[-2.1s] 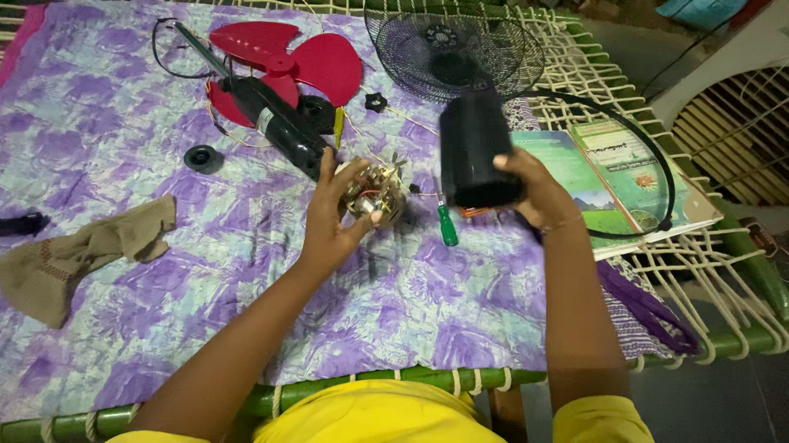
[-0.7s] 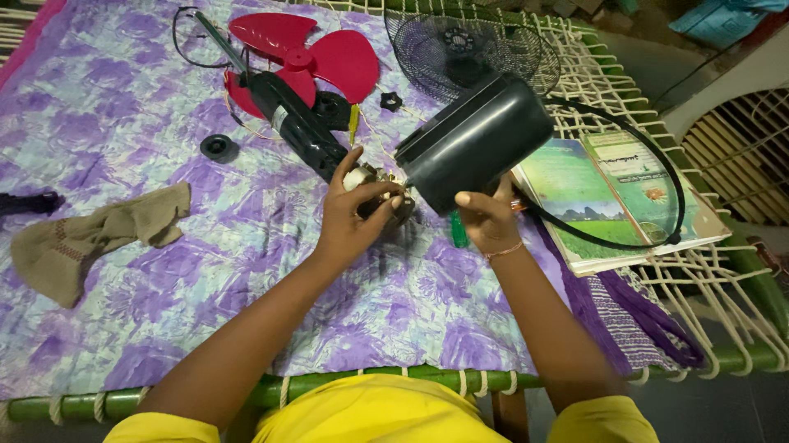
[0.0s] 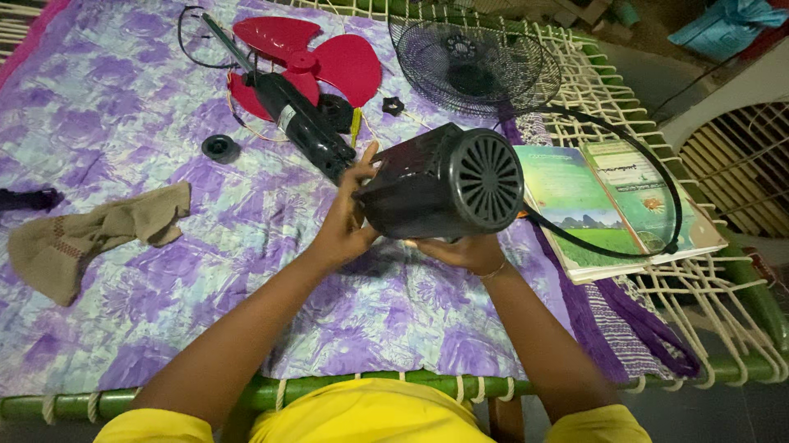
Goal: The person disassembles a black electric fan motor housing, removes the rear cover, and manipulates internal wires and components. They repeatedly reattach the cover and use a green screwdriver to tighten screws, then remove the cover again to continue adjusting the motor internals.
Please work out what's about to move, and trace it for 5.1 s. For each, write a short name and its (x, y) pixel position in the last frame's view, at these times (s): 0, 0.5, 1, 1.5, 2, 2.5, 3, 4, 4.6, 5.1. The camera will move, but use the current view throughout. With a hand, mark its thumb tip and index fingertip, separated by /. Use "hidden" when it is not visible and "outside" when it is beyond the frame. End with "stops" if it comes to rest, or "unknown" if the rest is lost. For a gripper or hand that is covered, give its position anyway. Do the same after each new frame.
black vented motor cover: (441, 185) (407, 162) (388, 191) (445, 144) (426, 155) (402, 180) (394, 184) (406, 168) (394, 143) (399, 137)
fan motor with black stand: (338, 160) (330, 149) (330, 150) (357, 148) (351, 145) (342, 144) (338, 141) (351, 138) (339, 127) (343, 121)
left hand: (393, 218)/(371, 166) (389, 232)/(352, 136) (352, 212)/(350, 161) (349, 217)/(368, 152) (351, 216)/(367, 151) (357, 192)/(360, 166) (359, 206)/(359, 147) (393, 213)/(365, 144) (385, 190)/(340, 124) (383, 176)/(357, 128)
right hand: (415, 248)/(426, 203) (393, 230)/(443, 141) (383, 235)/(428, 155) (414, 203)/(473, 136) (409, 213)/(446, 142) (393, 232)/(429, 159) (387, 228)/(419, 158) (396, 226)/(425, 161) (385, 206)/(436, 116) (389, 200)/(443, 110)

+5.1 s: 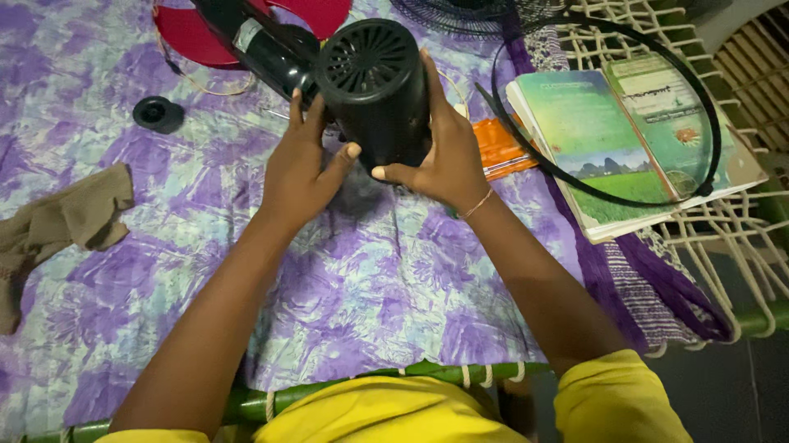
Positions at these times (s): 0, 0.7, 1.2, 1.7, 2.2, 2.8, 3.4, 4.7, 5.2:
black vented motor cover: (375, 96) (391, 110) (393, 107) (393, 110) (393, 115) (389, 129) (388, 150) stops
fan motor with black stand: (300, 76) (317, 93) (327, 90) (326, 94) (321, 91) (313, 98) (314, 112) stops
green-handled screwdriver: hidden (465, 180) (551, 166) (518, 186) (493, 230) (484, 250) (469, 254) (465, 196) (485, 197)
left hand: (359, 148)/(320, 85) (382, 150)/(333, 94) (383, 146)/(340, 96) (384, 142)/(342, 98) (386, 161)/(346, 101) (401, 195)/(330, 106) (407, 203)/(328, 120) stops
right hand: (369, 180)/(431, 54) (465, 197)/(477, 197) (587, 180)/(611, 160) (519, 216)/(556, 194) (490, 258)/(513, 256) (488, 276)/(514, 272) (462, 271)/(463, 244) (478, 217)/(453, 181) (498, 214)/(478, 193)

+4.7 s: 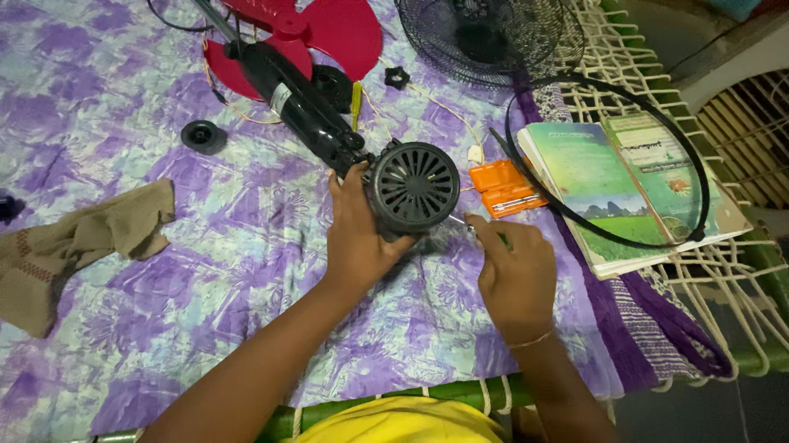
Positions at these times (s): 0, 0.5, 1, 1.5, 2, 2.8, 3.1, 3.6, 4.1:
black vented motor cover: (413, 188) (408, 189) (401, 190) (438, 198) (469, 140) (426, 143) stops
green-handled screwdriver: (481, 231) (497, 232) (518, 218) stops
left hand: (422, 234)/(360, 161) (425, 237)/(360, 161) (417, 235)/(356, 163) (413, 244)/(351, 149) (413, 244)/(371, 154) (409, 239)/(369, 154) (404, 235)/(369, 155) (393, 228)/(373, 157) (388, 227)/(372, 158)
right hand: (491, 250)/(469, 218) (507, 249)/(490, 228) (431, 250)/(446, 157) (425, 254)/(481, 166) (454, 182)/(507, 110) (421, 238)/(427, 227) (422, 247)/(420, 234) (431, 204)/(433, 188) (406, 226)/(396, 217)

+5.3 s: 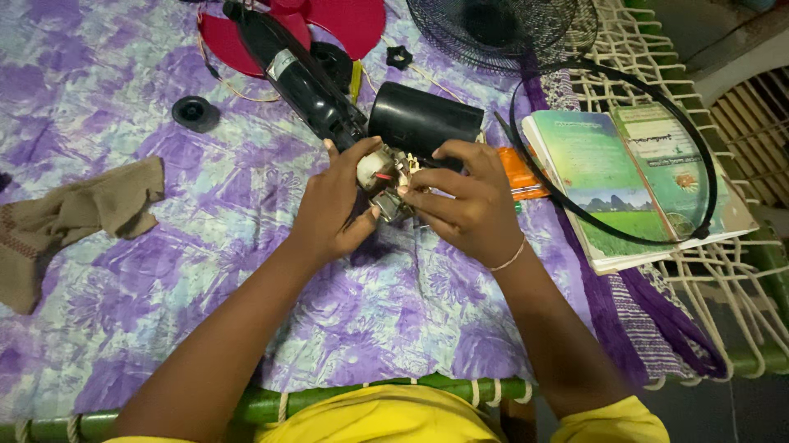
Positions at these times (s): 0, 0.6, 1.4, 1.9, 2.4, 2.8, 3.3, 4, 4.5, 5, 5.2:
left hand: (379, 212)/(373, 142) (398, 199)/(386, 152) (391, 207)/(389, 135) (386, 203)/(395, 137) (385, 210)/(397, 140) (388, 206)/(398, 140) (385, 201)/(397, 139) (394, 202)/(399, 140) (391, 202)/(398, 146) (391, 201)/(397, 146) (387, 195)/(395, 143)
right hand: (417, 206)/(406, 195) (413, 209)/(407, 199) (403, 217)/(406, 202) (399, 214)/(414, 179) (402, 222)/(393, 183) (398, 219)/(399, 192) (404, 227)/(401, 209) (401, 220)/(406, 207) (405, 223)/(401, 209) (400, 218)/(404, 210) (405, 223)/(413, 210)

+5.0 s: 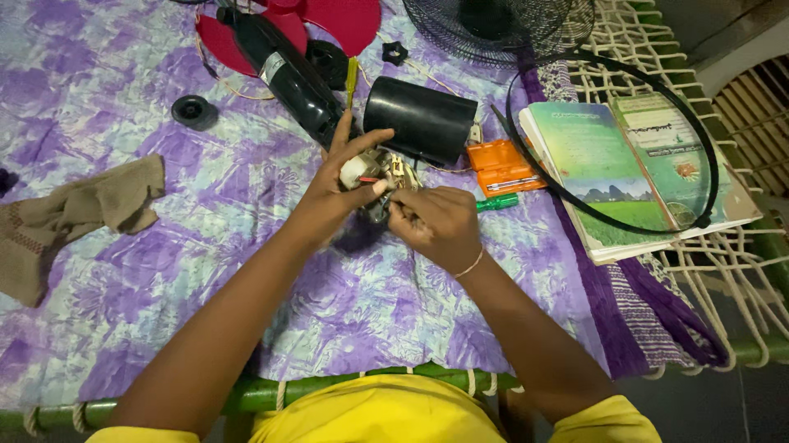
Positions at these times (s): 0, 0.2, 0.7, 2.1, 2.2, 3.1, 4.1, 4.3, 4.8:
left hand: (384, 191)/(388, 137) (379, 186)/(386, 133) (377, 196)/(385, 132) (386, 193)/(387, 137) (385, 190)/(385, 136) (387, 198)/(387, 134) (381, 197)/(385, 133) (381, 198)/(386, 132) (348, 195)/(323, 109)
right hand: (393, 208)/(396, 199) (398, 212)/(405, 200) (396, 224)/(402, 207) (397, 219)/(406, 211) (402, 222)/(414, 216) (407, 218)/(422, 211) (403, 218)/(408, 214) (414, 216)/(421, 212) (430, 169)/(435, 105)

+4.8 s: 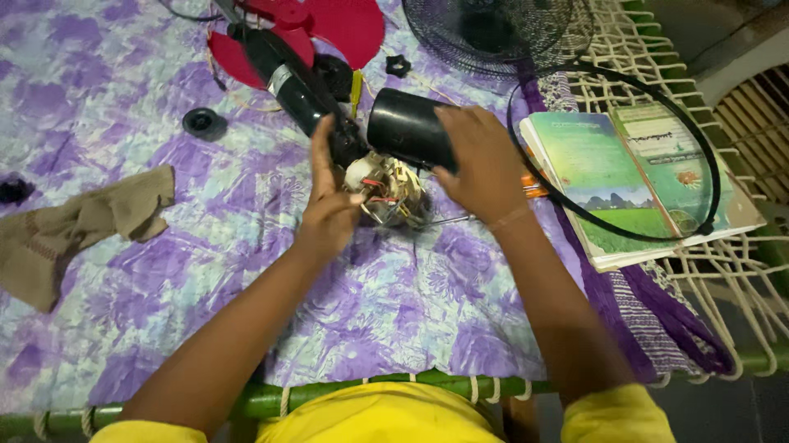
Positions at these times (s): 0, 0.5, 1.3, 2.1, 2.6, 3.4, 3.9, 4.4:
black vented motor cover: (417, 128) (461, 90) (395, 198) (394, 167) (383, 169) (381, 171) (402, 158) (413, 144)
fan motor with black stand: (345, 143) (342, 157) (342, 134) (346, 124) (344, 119) (346, 125) (341, 117) (351, 106)
left hand: (356, 201)/(332, 119) (304, 175)/(309, 140) (297, 162)/(346, 132) (317, 151)/(344, 127) (359, 164)/(346, 121) (358, 164)/(358, 135) (377, 137)/(381, 120) (396, 122)/(394, 107)
right hand: (436, 175)/(440, 113) (435, 117)/(500, 51) (378, 249)/(450, 157) (383, 218)/(433, 142) (395, 225)/(425, 151) (410, 219)/(427, 154) (428, 186)/(441, 168) (454, 182)/(456, 176)

